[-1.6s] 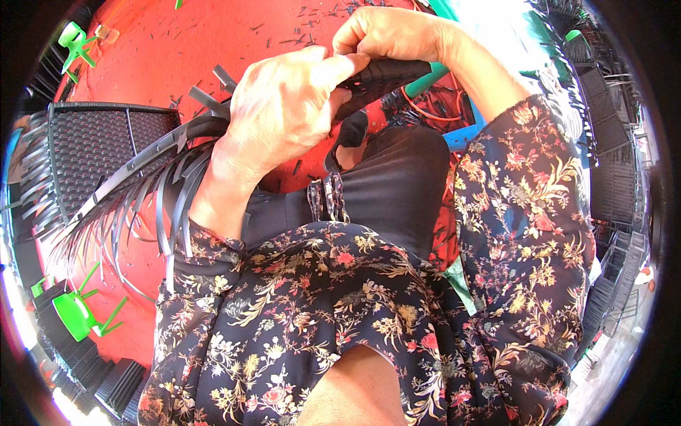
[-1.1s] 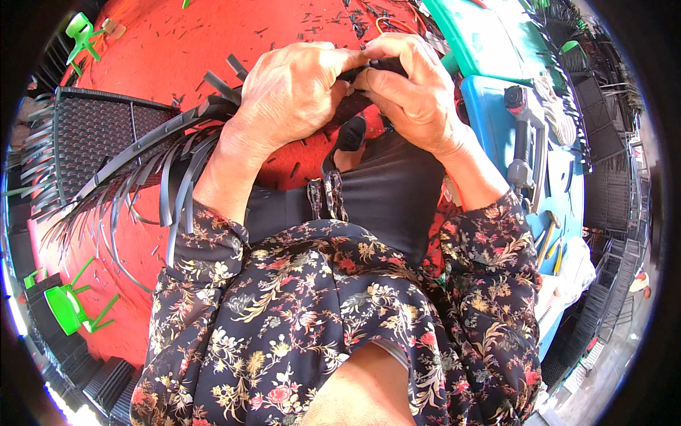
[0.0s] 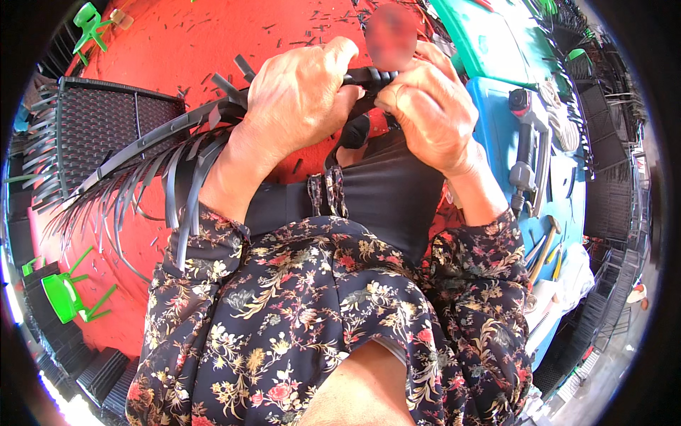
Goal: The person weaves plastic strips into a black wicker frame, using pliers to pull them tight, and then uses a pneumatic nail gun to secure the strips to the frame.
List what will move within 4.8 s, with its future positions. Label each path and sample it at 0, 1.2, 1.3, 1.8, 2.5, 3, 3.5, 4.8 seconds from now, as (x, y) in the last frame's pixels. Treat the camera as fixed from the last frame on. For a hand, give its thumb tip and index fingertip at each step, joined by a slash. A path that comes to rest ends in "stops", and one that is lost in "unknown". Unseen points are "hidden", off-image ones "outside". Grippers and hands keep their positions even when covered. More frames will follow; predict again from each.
black woven wicker frame with loose strip ends: (303, 101) (344, 106) (347, 109) (315, 103) (279, 113) (278, 113) (288, 112) (292, 106)
gray pneumatic nail gun: (530, 142) (530, 142) (530, 142) (523, 140) (499, 164) (488, 160) (487, 159) (523, 150)
left hand: (351, 85)/(347, 66) (354, 81)/(360, 65) (351, 79)/(353, 62) (345, 82)/(346, 67) (364, 83)/(370, 71) (372, 86)/(380, 75) (369, 87)/(384, 69) (297, 36)/(294, 17)
right hand: (387, 97)/(386, 97) (374, 32)/(389, 33) (461, 48)/(478, 50) (512, 135)/(516, 143) (485, 235)/(481, 208) (476, 225)/(475, 207) (470, 214)/(462, 175) (555, 251)/(560, 255)

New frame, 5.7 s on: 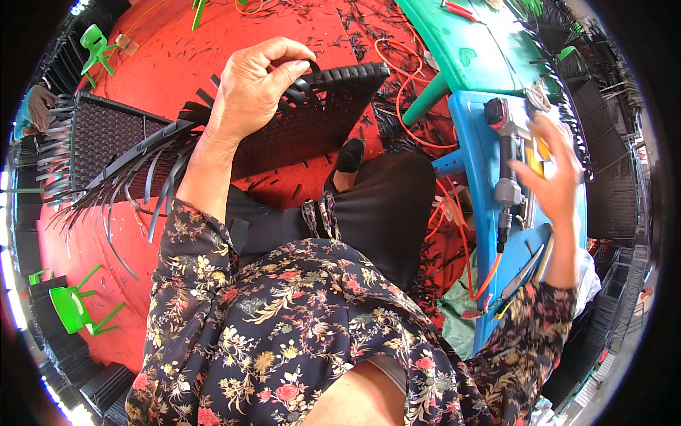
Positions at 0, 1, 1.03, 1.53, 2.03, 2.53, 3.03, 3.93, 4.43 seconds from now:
black woven wicker frame with loose strip ends: (279, 133) (278, 145) (278, 148) (291, 144) (301, 140) (300, 134) (306, 131) (347, 126) (346, 124)
yellow-handled cutting pliers: (535, 152) (519, 118) (531, 130) (540, 187) (540, 259) stops
left hand: (302, 65)/(311, 60) (333, 109)/(332, 98) (328, 106)/(335, 90) (317, 86)/(328, 18) (338, 87)/(348, 72) (359, 104)/(346, 100) (358, 108)/(350, 95) (346, 107)/(353, 95) (339, 119)/(359, 90)
right hand: (523, 163)/(543, 124) (509, 125)/(518, 117) (522, 134)/(532, 129) (475, 133)/(473, 97) (366, 82)/(369, 74) (387, 68)/(391, 105) (332, 28)/(353, 44) (360, 89)/(345, 88) (356, 78)/(346, 80)

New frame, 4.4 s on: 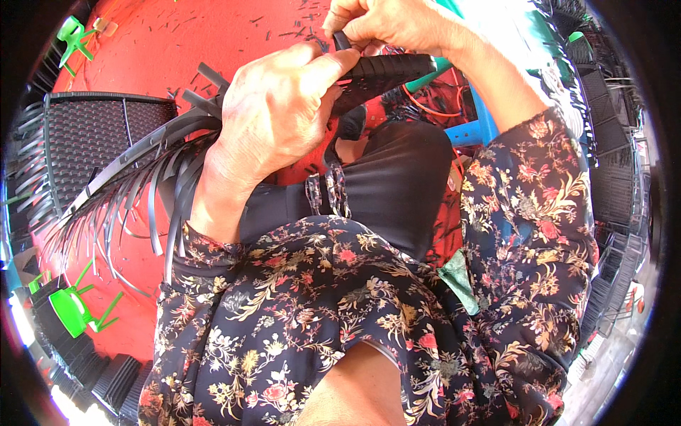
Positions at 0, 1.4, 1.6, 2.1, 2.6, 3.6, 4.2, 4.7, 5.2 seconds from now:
black woven wicker frame with loose strip ends: (335, 94) (300, 111) (300, 113) (291, 110) (290, 106) (330, 99) (303, 103) (291, 110) (277, 104)
gray pneumatic nail gun: (527, 138) (527, 138) (527, 138) (527, 138) (527, 138) (527, 138) (524, 132) (522, 204) (471, 173)
left hand: (328, 88)/(351, 55) (324, 77)/(335, 60) (329, 78)/(338, 63) (332, 72)/(343, 26) (345, 79)/(329, 57) (343, 65)/(339, 50) (344, 76)/(341, 62) (338, 76)/(342, 60) (368, 72)/(376, 61)
right hand: (348, 41)/(336, 44) (345, 86)/(342, 66) (346, 88)/(346, 69) (369, 74)/(370, 75) (346, 55)/(347, 46) (515, 94)/(535, 94) (516, 136)/(532, 130) (549, 210)/(539, 165) (488, 245)/(477, 171)

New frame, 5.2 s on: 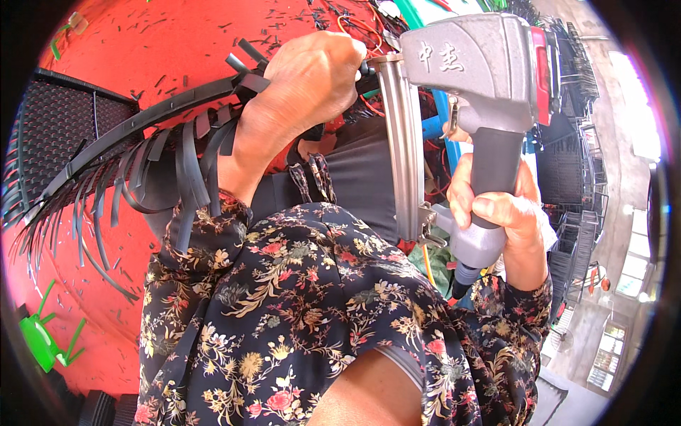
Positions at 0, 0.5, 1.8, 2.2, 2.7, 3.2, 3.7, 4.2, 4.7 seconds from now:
black woven wicker frame with loose strip ends: (255, 96) (253, 96) (274, 110) (273, 103) (276, 99) (288, 92) (284, 102) (274, 107) (278, 107)
gray pneumatic nail gun: (481, 122) (479, 122) (528, 164) (498, 140) stops
yellow-handled cutting pliers: (510, 221) (510, 221) (510, 221) (510, 221) (451, 89) (391, 50) (518, 145) (521, 225) (521, 225)
left hand: (347, 67)/(355, 57) (342, 71)/(353, 56) (269, 59)/(282, 38) (268, 57)/(281, 23) (294, 59)/(322, 10) (304, 67)/(340, 18) (304, 54)/(340, 6) (270, 52)/outside (296, 57)/(328, 28)
right hand: (480, 203)/(457, 145) (474, 203)/(454, 160) (465, 135)/(488, 124) (494, 223)/(507, 216) (445, 108)/(448, 76) (406, 70)/(397, 40) (502, 141)/(514, 138) (346, 78)/(348, 33) (340, 72)/(345, 59)

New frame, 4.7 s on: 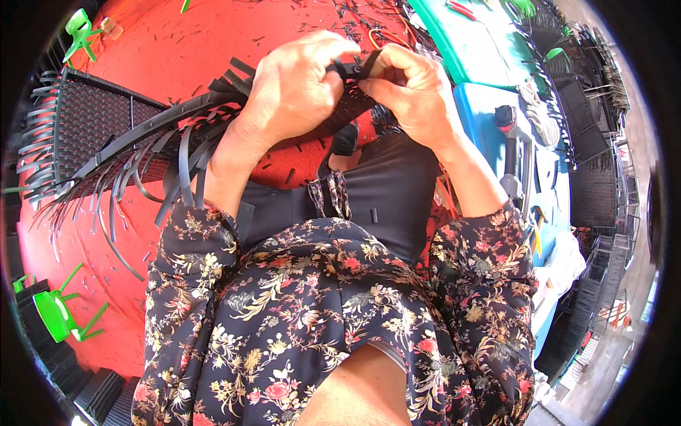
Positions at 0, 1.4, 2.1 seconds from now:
left hand: (324, 74)/(351, 48) (351, 87)/(347, 71) (349, 87)/(339, 76)
right hand: (363, 88)/(367, 76) (393, 46)/(393, 63) (322, 13)/(341, 19)

